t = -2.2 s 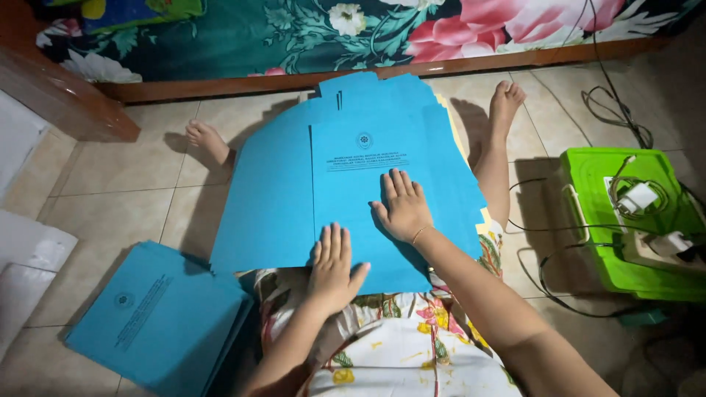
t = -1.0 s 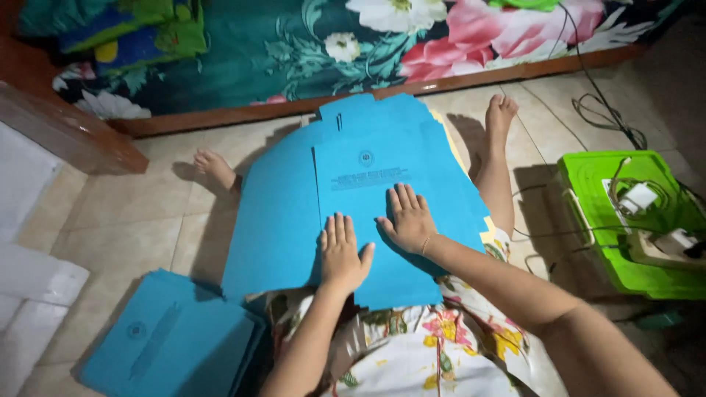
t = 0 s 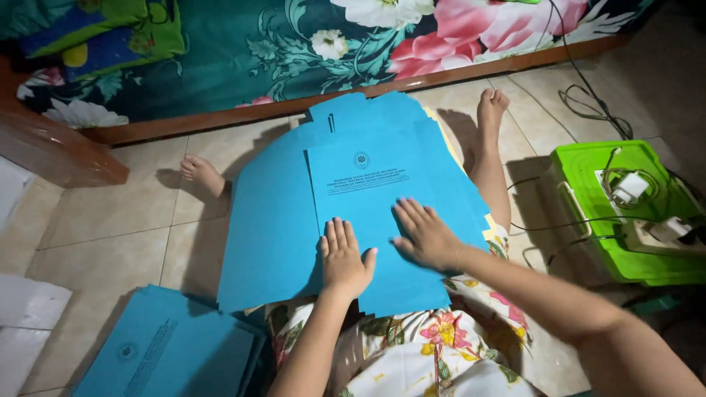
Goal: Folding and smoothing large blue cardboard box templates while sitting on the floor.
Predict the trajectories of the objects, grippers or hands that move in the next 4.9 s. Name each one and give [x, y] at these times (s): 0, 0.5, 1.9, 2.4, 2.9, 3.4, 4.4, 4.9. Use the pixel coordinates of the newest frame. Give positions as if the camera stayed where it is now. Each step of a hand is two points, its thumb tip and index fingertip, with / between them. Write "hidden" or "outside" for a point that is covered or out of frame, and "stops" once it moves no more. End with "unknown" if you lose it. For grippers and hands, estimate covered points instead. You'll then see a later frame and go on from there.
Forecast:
blue cardboard folder template: [381, 210] [378, 212] [387, 216] [392, 220] [394, 219] [391, 227] [171, 382] [173, 379]
left hand: [373, 247]/[346, 224] [372, 246]/[345, 223] [385, 281]/[361, 249] [388, 275]/[361, 243] [360, 195]/[334, 179] [344, 312]/[327, 293] outside outside
right hand: [394, 242]/[396, 205] [376, 192]/[386, 168] [379, 166]/[397, 142] [392, 243]/[406, 210] [392, 244]/[405, 214] [443, 262]/[458, 234] [267, 343]/[263, 339] [264, 387]/[240, 368]

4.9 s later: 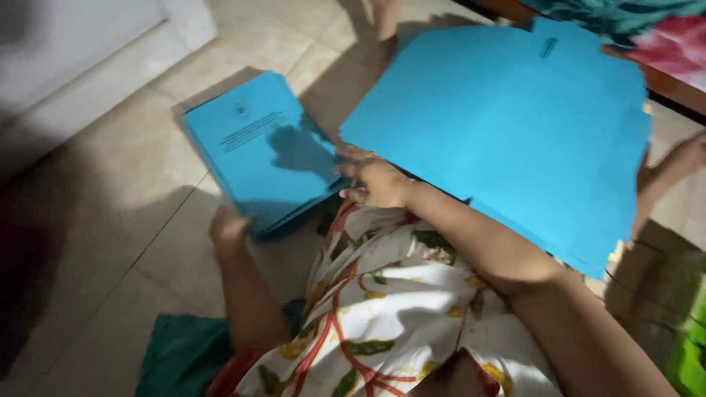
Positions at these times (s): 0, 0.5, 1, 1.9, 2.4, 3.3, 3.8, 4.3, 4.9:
blue cardboard folder template: [507, 135] [507, 135] [512, 144] [499, 145] [474, 135] [476, 141] [463, 140] [517, 145] [515, 166]
left hand: [249, 219]/[231, 216] [437, 200]/[480, 164] [447, 209]/[470, 193] [462, 193]/[475, 171] [507, 195]/[511, 164] [476, 188]/[471, 151] [331, 136]/[307, 130] [522, 160]/[528, 103] [540, 128]/[527, 97]
right hand: [343, 195]/[334, 168] [542, 247]/[550, 217] [558, 262]/[556, 242] [534, 161]/[562, 153] [555, 112]/[569, 105] [551, 110]/[564, 113] [550, 111]/[563, 111] [555, 110]/[568, 110] [626, 117]/[610, 109]

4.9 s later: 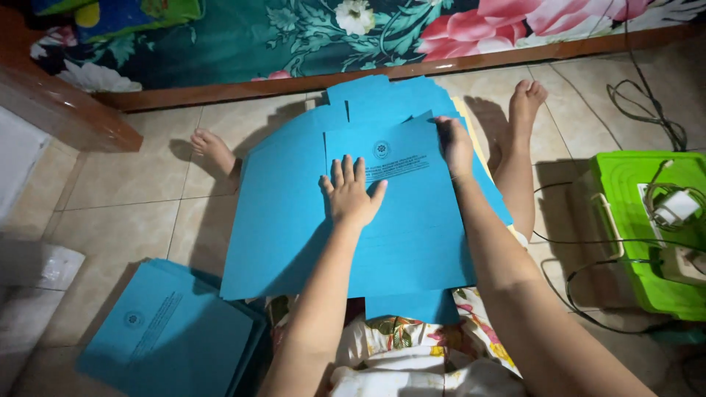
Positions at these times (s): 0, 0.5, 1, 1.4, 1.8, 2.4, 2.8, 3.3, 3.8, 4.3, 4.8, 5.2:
left hand: [384, 181]/[360, 160] [387, 184]/[363, 159] [387, 185]/[362, 160] [387, 183]/[362, 160] [375, 146]/[346, 127] [391, 223]/[380, 191] [387, 178]/[364, 151] [385, 196]/[369, 165] [392, 250]/[376, 213] [380, 153]/[357, 129] [393, 228]/[365, 199] [392, 226]/[364, 199]
right hand: [446, 123]/[432, 122] [393, 157]/[412, 135] [421, 273]/[426, 234] [400, 138]/[420, 118] [402, 138]/[423, 120] [404, 138]/[424, 120] [404, 137]/[424, 119] [404, 137]/[424, 119] [403, 139]/[423, 121] [404, 137]/[425, 119] [402, 138]/[422, 119] [415, 251]/[418, 212]

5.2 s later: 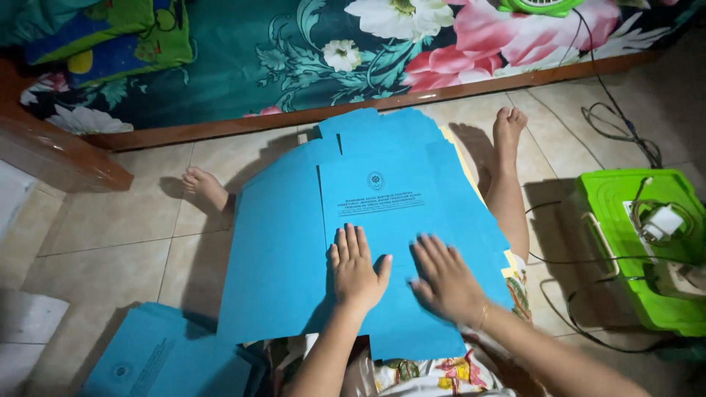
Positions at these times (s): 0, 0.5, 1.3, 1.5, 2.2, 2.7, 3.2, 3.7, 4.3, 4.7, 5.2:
blue cardboard folder template: [392, 240] [398, 235] [398, 234] [398, 237] [391, 236] [394, 240] [392, 238] [399, 232] [396, 228] [332, 249] [172, 385]
left hand: [389, 255]/[359, 229] [393, 252]/[362, 226] [394, 253]/[364, 226] [393, 254]/[364, 228] [371, 187]/[343, 164] [395, 272]/[373, 234] [389, 240]/[366, 211] [387, 309]/[383, 274] [353, 326]/[334, 306] [306, 354]/[290, 333] outside
right hand: [414, 280]/[413, 240] [389, 172]/[401, 144] [408, 240]/[414, 205] [398, 170]/[414, 150] [396, 165]/[412, 147] [394, 168]/[409, 150] [392, 168]/[407, 149] [393, 201]/[398, 172] [482, 286]/[485, 268] [416, 292]/[413, 267] [255, 360]/[238, 354]

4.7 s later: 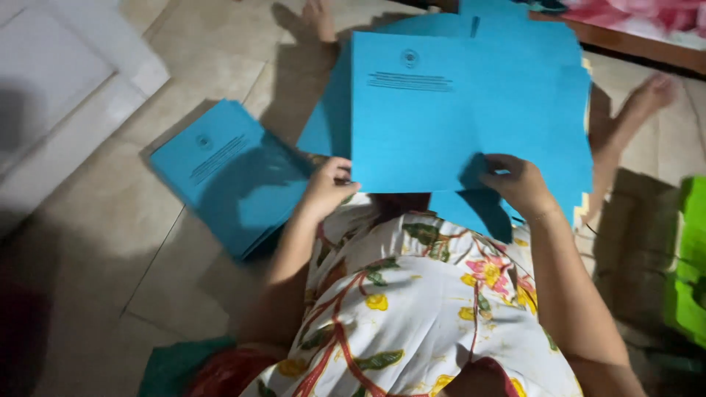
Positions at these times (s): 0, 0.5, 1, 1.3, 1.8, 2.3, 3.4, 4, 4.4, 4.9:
blue cardboard folder template: [417, 116] [229, 170] [229, 157] stops
blue cardboard folder template: [518, 116] [518, 116] [518, 116] [518, 116] [454, 101] [458, 117] [434, 120] [425, 131] [429, 121] [428, 118]
left hand: [361, 187]/[353, 166] [243, 256]/[227, 251] [240, 229]/[219, 226] [334, 179]/[322, 145] [407, 192]/[432, 160] [434, 173]/[442, 138] [494, 170]/[498, 138] [426, 136]/[422, 115] [302, 147]/[280, 153] [290, 135]/[292, 126]
right hand: [482, 179]/[488, 160] [311, 176]/[299, 166] [320, 200]/[308, 190] [451, 168]/[449, 146] [517, 231]/[515, 195] [569, 208]/[577, 189] [521, 55]/[523, 45] [521, 68]/[519, 50] [523, 69]/[534, 33] [523, 72]/[543, 32]

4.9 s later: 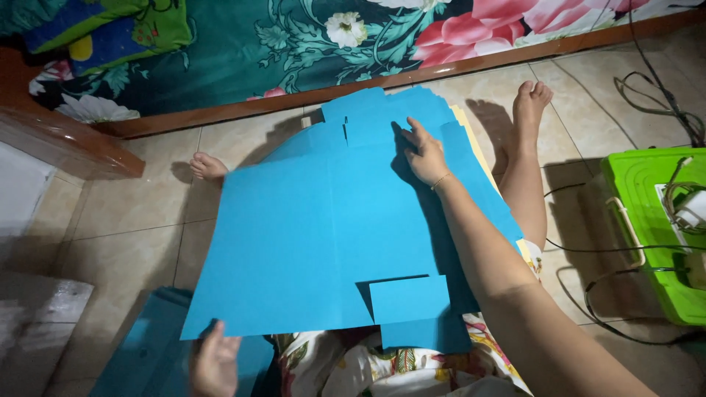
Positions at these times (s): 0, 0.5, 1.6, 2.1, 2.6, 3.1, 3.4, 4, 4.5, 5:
blue cardboard folder template: [347, 237] [336, 230] [405, 216] [407, 233] stops
left hand: [217, 329]/[217, 315] [307, 311]/[290, 303] [408, 310]/[395, 258] [387, 184]/[358, 163] [389, 184]/[359, 162] [390, 183]/[361, 161] [387, 188]/[360, 164] [397, 263]/[384, 223] [382, 175]/[352, 152] [383, 172]/[355, 150]
right hand: [412, 155]/[408, 118] [409, 153]/[407, 118] [526, 81]/[525, 90] [469, 123]/[450, 115] [411, 198]/[425, 167] [413, 234]/[422, 196] [403, 154]/[422, 129] [402, 150]/[422, 129] [400, 187]/[416, 159] [409, 245]/[414, 206]

